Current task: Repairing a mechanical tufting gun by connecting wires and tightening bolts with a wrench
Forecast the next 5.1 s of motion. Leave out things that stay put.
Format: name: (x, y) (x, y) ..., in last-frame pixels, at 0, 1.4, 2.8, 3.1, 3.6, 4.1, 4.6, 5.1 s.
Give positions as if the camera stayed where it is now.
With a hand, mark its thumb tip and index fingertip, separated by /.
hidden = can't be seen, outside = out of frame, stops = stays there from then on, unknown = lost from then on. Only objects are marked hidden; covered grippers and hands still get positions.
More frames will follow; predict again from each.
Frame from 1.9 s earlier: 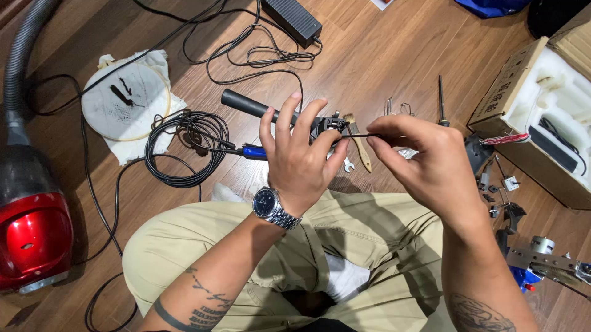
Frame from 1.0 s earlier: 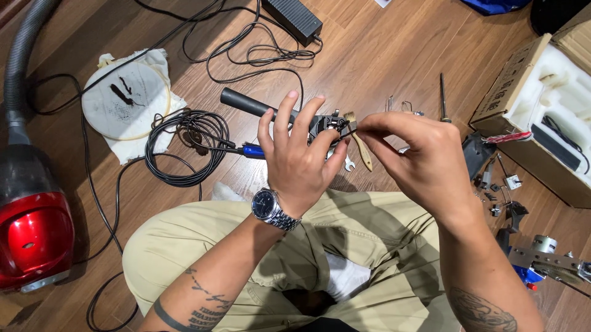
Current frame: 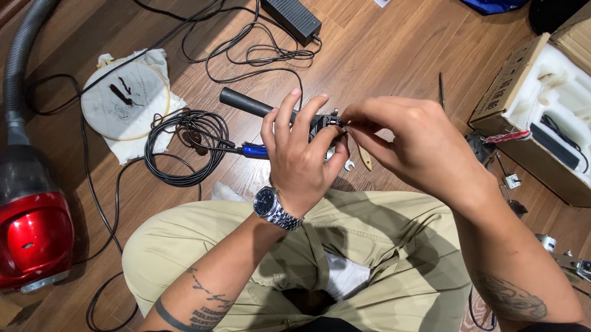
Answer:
right hand: (355, 134)/(349, 120) (350, 134)/(347, 119) (366, 139)/(354, 124) (363, 139)/(354, 126) (354, 132)/(352, 117) (361, 138)/(360, 129) (357, 142)/(356, 133) (366, 135)/(357, 121)

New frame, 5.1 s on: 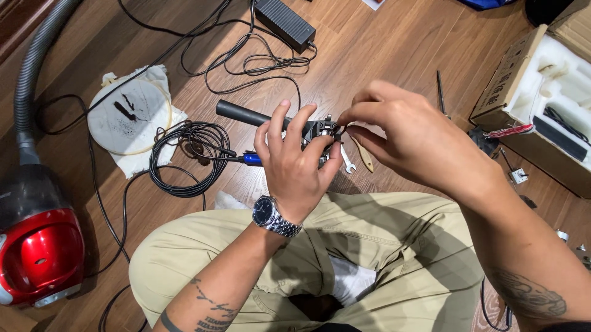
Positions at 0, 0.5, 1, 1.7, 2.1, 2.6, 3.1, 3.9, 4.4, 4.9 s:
tufting gun with black handle: (308, 134) (308, 134) (310, 134) (308, 134) (309, 135) (310, 134) (312, 134) (323, 145) (333, 159) (322, 176)
left hand: (334, 144)/(331, 144) (334, 146)/(328, 143) (335, 149)/(332, 145) (336, 147)/(332, 144) (337, 148)/(333, 145) (337, 146)/(333, 145) (334, 147)/(330, 143) (345, 151)/(335, 149) (361, 159)/(348, 160) (341, 169)/(329, 168)
right hand: (359, 136)/(349, 123) (353, 150)/(343, 137) (346, 143)/(359, 138) (355, 134)/(363, 128) (347, 144)/(355, 127) (361, 153)/(349, 136) (354, 148)/(355, 133) (368, 148)/(357, 138) (365, 149)/(368, 140) (400, 136)/(401, 128)

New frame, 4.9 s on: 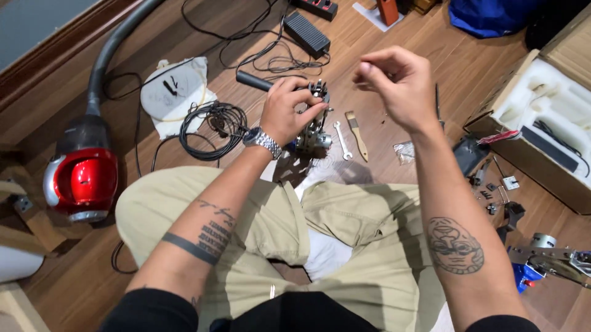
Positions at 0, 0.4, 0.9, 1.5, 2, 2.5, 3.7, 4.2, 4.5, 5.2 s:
tufting gun with black handle: (307, 113) (322, 112) (320, 112) (319, 103) (321, 96) (322, 97) (314, 95) (313, 93) (313, 92) (310, 88)
left hand: (323, 108)/(314, 106) (331, 112)/(332, 103) (333, 113)/(326, 72) (329, 105)/(326, 81) (331, 105)/(328, 80) (331, 109)/(326, 81) (326, 105)/(322, 79) (322, 96)/(310, 80) (324, 100)/(317, 96) (322, 99)/(320, 98)
right hand: (361, 67)/(362, 61) (406, 106)/(402, 105) (430, 114)/(425, 126) (389, 130)/(393, 124) (377, 102)/(374, 94) (342, 97)/(341, 85) (345, 107)/(333, 86) (341, 64)/(350, 51) (323, 71)/(328, 57) (324, 77)/(325, 72)

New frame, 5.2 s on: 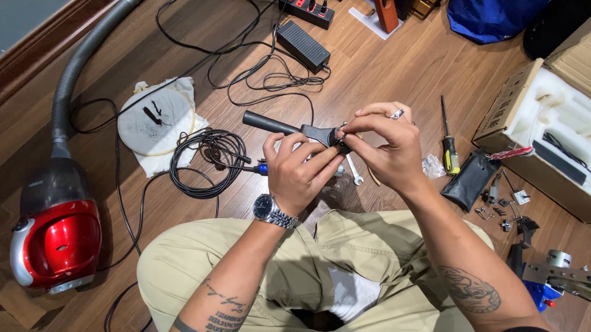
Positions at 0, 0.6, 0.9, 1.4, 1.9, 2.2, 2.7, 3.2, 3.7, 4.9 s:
left hand: (340, 154)/(338, 152) (340, 156)/(336, 154) (341, 157)/(337, 156) (341, 158)/(339, 153) (340, 159)/(336, 153) (340, 160)/(337, 154) (341, 157)/(332, 151) (343, 158)/(336, 155) (341, 148)/(334, 141) (342, 147)/(349, 138)
right hand: (342, 132)/(345, 129) (341, 134)/(343, 131) (341, 137)/(342, 137) (348, 131)/(350, 122) (340, 133)/(346, 130) (339, 131)/(347, 129) (335, 134)/(341, 133) (337, 136)/(341, 134) (357, 149)/(333, 136) (351, 145)/(342, 142)

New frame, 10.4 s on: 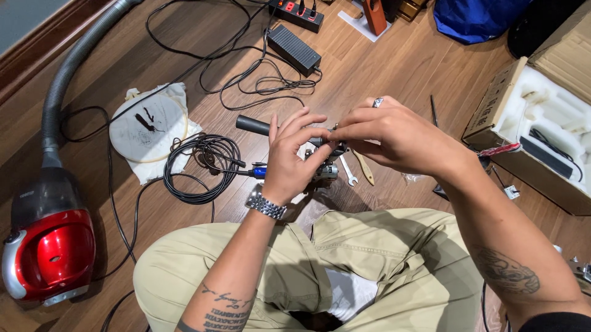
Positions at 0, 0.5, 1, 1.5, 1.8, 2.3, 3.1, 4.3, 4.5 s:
left hand: (335, 145)/(333, 138) (332, 158)/(326, 122) (328, 157)/(330, 120) (329, 154)/(329, 125) (330, 153)/(328, 130) (332, 154)/(329, 131) (334, 155)/(329, 132) (338, 158)/(333, 126) (339, 158)/(332, 127)
right hand: (350, 142)/(336, 143) (329, 140)/(349, 135) (339, 140)/(336, 132) (335, 145)/(336, 141) (335, 142)/(329, 139) (337, 145)/(332, 142) (334, 148)/(330, 140) (356, 139)/(362, 127) (349, 143)/(353, 132)

